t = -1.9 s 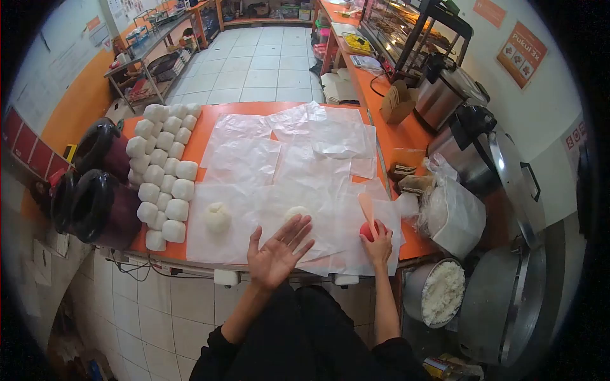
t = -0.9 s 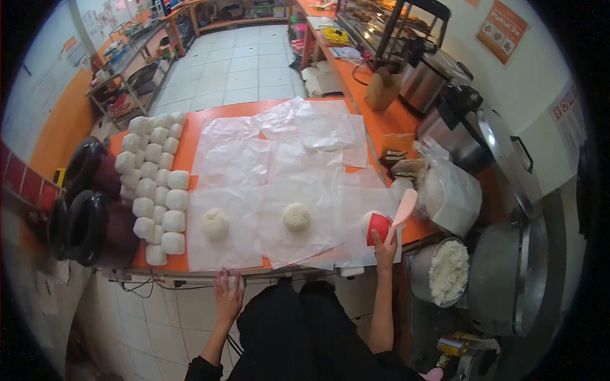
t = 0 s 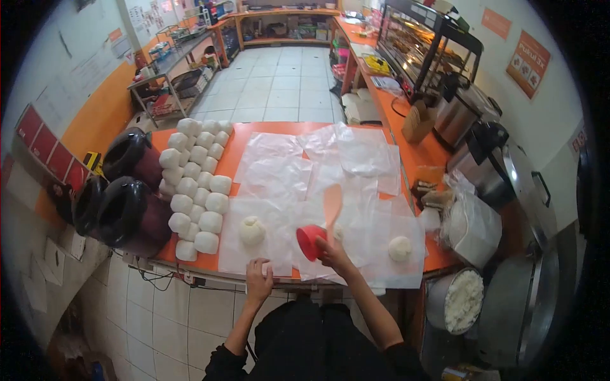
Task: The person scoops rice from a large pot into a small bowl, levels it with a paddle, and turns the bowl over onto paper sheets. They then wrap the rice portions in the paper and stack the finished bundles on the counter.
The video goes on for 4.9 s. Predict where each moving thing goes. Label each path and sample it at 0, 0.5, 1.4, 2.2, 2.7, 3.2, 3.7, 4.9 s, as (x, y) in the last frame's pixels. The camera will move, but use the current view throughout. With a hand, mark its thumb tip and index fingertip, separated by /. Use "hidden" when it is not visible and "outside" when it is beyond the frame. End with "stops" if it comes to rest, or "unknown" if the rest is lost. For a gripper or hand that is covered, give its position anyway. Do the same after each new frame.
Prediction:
small red bowl: (311, 242) (249, 216) (254, 212) (254, 213) (313, 228) (423, 270) (474, 274) (477, 286)
peach plastic rice paddle: (332, 210) (236, 197) (244, 190) (253, 183) (312, 196) (445, 279) (481, 315) (469, 323)
left hand: (270, 268)/(267, 261) (260, 270)/(243, 253) (261, 270)/(243, 253) (261, 270)/(244, 253) (317, 252)/(293, 221) (421, 285)/(421, 253) (463, 284)/(484, 265) (469, 293)/(486, 283)
right hand: (316, 237)/(314, 231) (236, 217)/(253, 214) (244, 211)/(255, 210) (252, 191)/(261, 208) (317, 229)/(303, 218) (429, 301)/(427, 294) (475, 328)/(478, 323) (468, 332)/(463, 332)

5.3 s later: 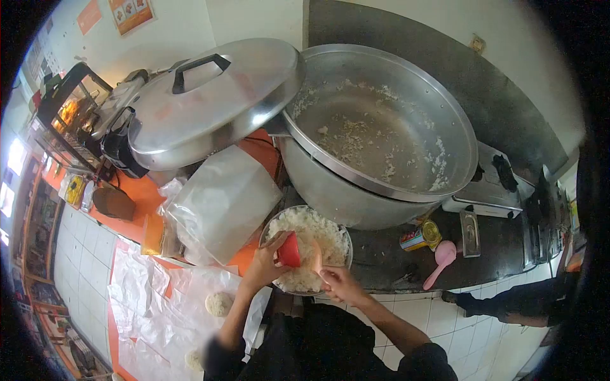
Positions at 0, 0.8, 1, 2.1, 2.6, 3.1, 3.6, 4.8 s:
small red bowl: (289, 251) (287, 250) (282, 250) (282, 254) (271, 249) (256, 248) (179, 329) (145, 375)
peach plastic rice paddle: (318, 261) (306, 252) (297, 251) (295, 254) (291, 250) (299, 231) (160, 304) (134, 373)
molded rice portion: hidden hidden hidden hidden (269, 241) (257, 239) (197, 307) hidden
left hand: (292, 268)/(291, 231) (296, 268)/(280, 234) (289, 267)/(275, 236) (298, 269)/(277, 243) (291, 261)/(256, 245) (276, 257)/(231, 248) (193, 341)/(158, 345) outside
right hand: (321, 274)/(317, 274) (323, 276)/(321, 256) (307, 279)/(303, 262) (304, 283)/(301, 269) (301, 285)/(303, 259) (310, 266)/(305, 247) (196, 314)/(184, 321) (151, 378)/(133, 367)

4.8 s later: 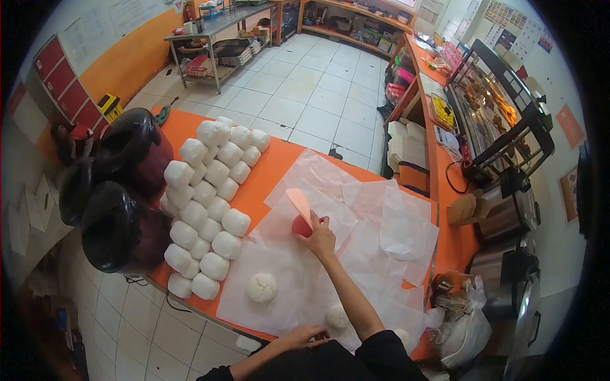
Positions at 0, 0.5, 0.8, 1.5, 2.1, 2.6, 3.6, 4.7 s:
small red bowl: (302, 227) (327, 215) (360, 295) (408, 365) outside (419, 380) outside outside
peach plastic rice paddle: (300, 205) (346, 196) (379, 270) hidden hidden outside outside outside
left hand: (326, 341)/(325, 337) (325, 335)/(326, 326) (361, 329)/(346, 294) outside/(426, 363) outside/(429, 375) outside/(425, 368) outside outside
right hand: (298, 236)/(313, 211) (325, 221)/(338, 206) (382, 297)/(360, 293) unknown

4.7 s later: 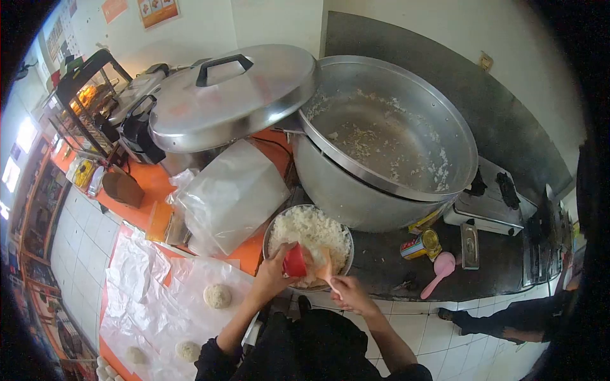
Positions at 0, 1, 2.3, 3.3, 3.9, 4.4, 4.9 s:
small red bowl: (295, 261) (288, 254) (283, 252) (281, 258) (286, 262) (280, 261) (247, 281)
peach plastic rice paddle: (326, 268) (319, 245) (300, 248) (296, 257) (318, 243) (297, 260) (261, 282)
molded rice portion: hidden (295, 252) (290, 250) hidden (291, 257) (278, 258) (245, 277)
left hand: (301, 279)/(294, 245) (298, 272)/(275, 242) (295, 270)/(273, 240) (299, 270)/(275, 243) (306, 274)/(275, 253) (301, 271)/(263, 261) (273, 282)/(227, 284)
right hand: (332, 280)/(326, 284) (332, 258)/(328, 261) (315, 260)/(321, 264) (311, 278)/(306, 267) (332, 266)/(327, 258) (324, 285)/(317, 269) (290, 314)/(283, 291)

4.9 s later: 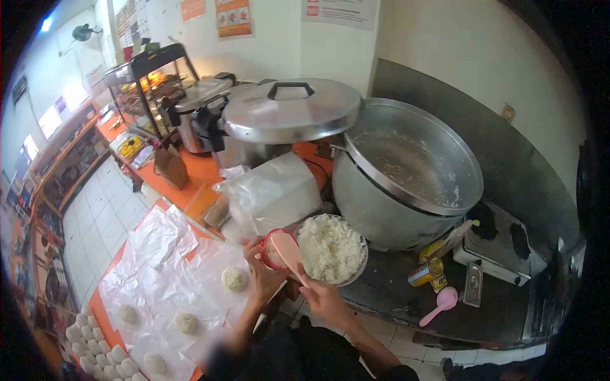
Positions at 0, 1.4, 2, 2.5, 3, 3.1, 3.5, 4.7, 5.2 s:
small red bowl: (276, 251) (156, 247) (147, 237) (136, 219) (168, 273) (191, 291) (249, 305) (305, 237) (300, 241)
peach plastic rice paddle: (289, 253) (165, 234) (137, 226) (136, 210) (162, 239) (185, 257) (255, 270) (341, 237) (328, 219)
molded rice portion: (274, 252) (158, 242) (157, 238) stops
left hand: (296, 260)/(261, 247) (187, 350)/(182, 343) (134, 343)/(140, 333) (128, 364)/(151, 356) (209, 360)/(223, 350) (209, 344)/(212, 324) (257, 324)/(233, 290) (306, 254)/(302, 222) (303, 257)/(294, 225)
right hand: (304, 288)/(304, 264) (155, 234)/(153, 243) (147, 242)/(146, 225) (133, 224)/(137, 205) (176, 260)/(172, 268) (203, 276)/(191, 285) (272, 294)/(250, 300) (352, 248)/(355, 252) (337, 234)/(341, 234)

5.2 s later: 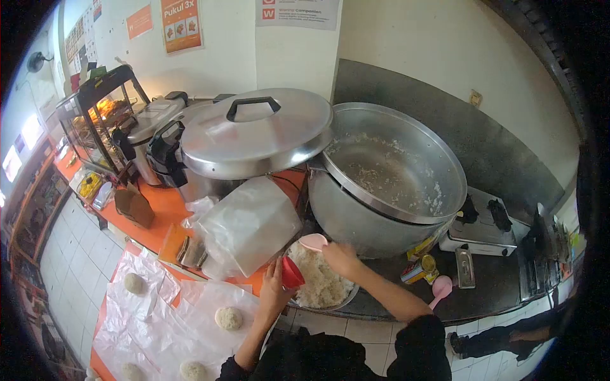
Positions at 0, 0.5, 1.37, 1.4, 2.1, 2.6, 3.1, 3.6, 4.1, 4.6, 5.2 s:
small red bowl: (291, 273) (293, 266) (302, 265) (303, 265) (307, 269) (309, 275) (308, 276) (305, 277) (305, 278) (303, 277) (296, 278)
peach plastic rice paddle: (315, 243) (343, 260) (349, 271) (348, 271) (318, 275) (345, 295) (329, 287) (314, 280) (312, 275) (316, 281) (307, 279)
left hand: (297, 288)/(281, 258) (291, 282)/(291, 249) (307, 282)/(302, 249) (308, 282)/(303, 249) (312, 287)/(308, 254) (311, 290)/(305, 261) (310, 291)/(304, 261) (312, 291)/(302, 259) (313, 292)/(299, 262) (313, 290)/(295, 262) (312, 290)/(291, 267)
right hand: (328, 257)/(332, 256) (362, 275)/(356, 268) (354, 276)/(353, 282) (353, 276)/(352, 282) (327, 294)/(324, 290) (356, 306)/(348, 309) (334, 301)/(327, 306) (321, 303)/(318, 288) (326, 291)/(323, 287) (326, 303)/(322, 294) (321, 304)/(317, 298)

